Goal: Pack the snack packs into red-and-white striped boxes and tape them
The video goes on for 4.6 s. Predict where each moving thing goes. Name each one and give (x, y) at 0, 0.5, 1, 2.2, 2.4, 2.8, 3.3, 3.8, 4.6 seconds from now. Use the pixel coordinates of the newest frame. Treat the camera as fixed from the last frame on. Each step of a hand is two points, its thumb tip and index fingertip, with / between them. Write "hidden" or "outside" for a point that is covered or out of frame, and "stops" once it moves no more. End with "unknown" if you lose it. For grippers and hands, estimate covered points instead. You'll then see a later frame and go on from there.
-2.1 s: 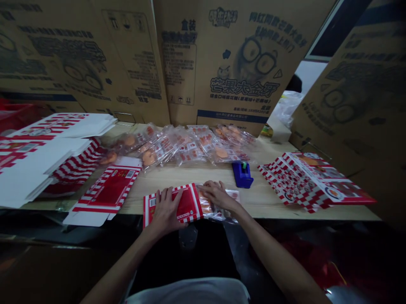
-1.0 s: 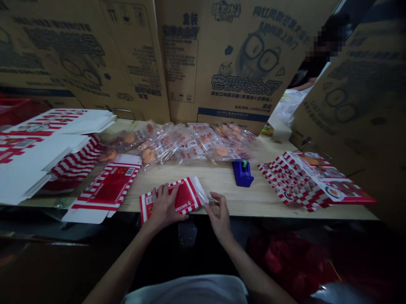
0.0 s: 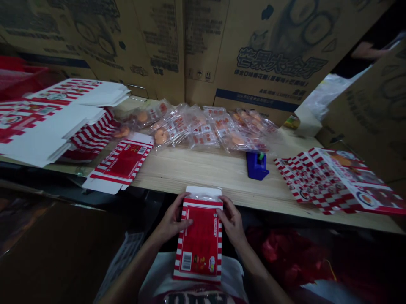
red-and-white striped box: (200, 236) (199, 239) (197, 242) (203, 237) (204, 236) (203, 235) (204, 243) (207, 245) (210, 243)
left hand: (194, 220)/(190, 195) (191, 201)/(187, 206) (187, 204)/(190, 208) (197, 204)/(197, 206) (199, 203)/(198, 206) (196, 202)/(195, 205) (203, 203)/(201, 207) (208, 205)/(207, 208) (209, 214)/(207, 204)
right hand: (218, 208)/(218, 199) (215, 203)/(218, 202) (209, 207)/(208, 207) (259, 181)/(261, 174) (270, 164)/(268, 167) (268, 168)/(264, 171) (260, 178)/(257, 182) (215, 210)/(221, 211) (216, 207)/(217, 211)

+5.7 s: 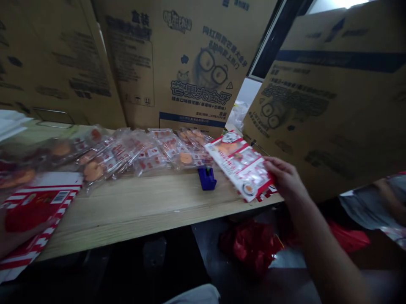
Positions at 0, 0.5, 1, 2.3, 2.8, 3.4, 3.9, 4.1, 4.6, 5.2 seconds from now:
red-and-white striped box: (240, 165) (268, 166) stops
red-and-white striped box: hidden hidden (25, 240) (160, 236) (158, 275) (158, 284) (156, 291) (154, 291) (155, 290) (160, 287)

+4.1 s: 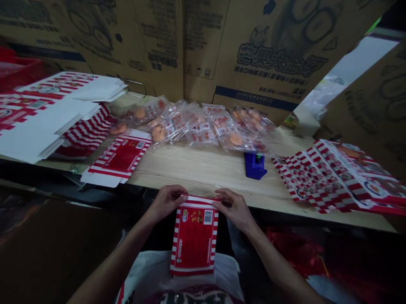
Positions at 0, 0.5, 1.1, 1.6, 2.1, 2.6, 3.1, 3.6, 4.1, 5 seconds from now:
red-and-white striped box: (195, 236) (196, 235) (200, 236) (199, 235) (198, 226) (181, 229) (184, 231) (183, 182) (181, 181) (180, 185)
clear plastic snack pack: hidden hidden (252, 144) (252, 144) (252, 144) (252, 144) (252, 144) (244, 143) (251, 176) (231, 198)
left hand: (189, 197)/(189, 197) (191, 202)/(186, 200) (194, 201)/(192, 203) (193, 199)/(195, 198) (196, 187)/(194, 185) (207, 197)/(206, 196) (207, 207)/(209, 208) (168, 184)/(163, 171) (182, 201)/(191, 168) (186, 203)/(194, 172)
right hand: (213, 202)/(213, 193) (216, 203)/(215, 203) (271, 168)/(269, 169) (265, 168)/(265, 172) (264, 177)/(260, 182) (205, 203)/(211, 202) (214, 211)/(206, 208) (244, 127)/(248, 130) (248, 153)/(245, 155) (215, 185)/(208, 176)

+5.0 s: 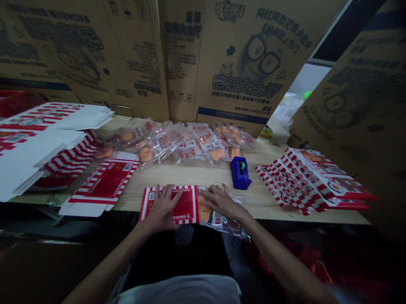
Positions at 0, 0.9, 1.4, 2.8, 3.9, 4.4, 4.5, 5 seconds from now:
red-and-white striped box: (169, 204) (169, 206) (165, 191) (189, 218) (191, 218) stops
clear plastic snack pack: (219, 211) (212, 208) (194, 185) hidden hidden hidden hidden hidden
left hand: (176, 223)/(182, 189) (173, 229)/(183, 192) (179, 205)/(168, 176) (183, 191)/(184, 191) (185, 191)/(185, 193) (188, 188)/(188, 189) stops
right hand: (203, 201)/(197, 191) (235, 204)/(232, 201) (198, 195)/(206, 192) (204, 190)/(201, 191) (205, 194)/(203, 194) (246, 174)/(247, 178) (245, 174)/(245, 178) (247, 185)/(246, 188)

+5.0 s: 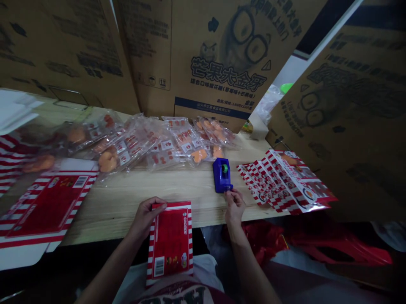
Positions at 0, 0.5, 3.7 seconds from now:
red-and-white striped box: (46, 205) (46, 205) (40, 226)
left hand: (168, 206)/(165, 205) (177, 208)/(175, 211) (56, 242)/(15, 208)
right hand: (228, 191)/(228, 193) (199, 202)/(202, 208) (189, 194)/(189, 189)

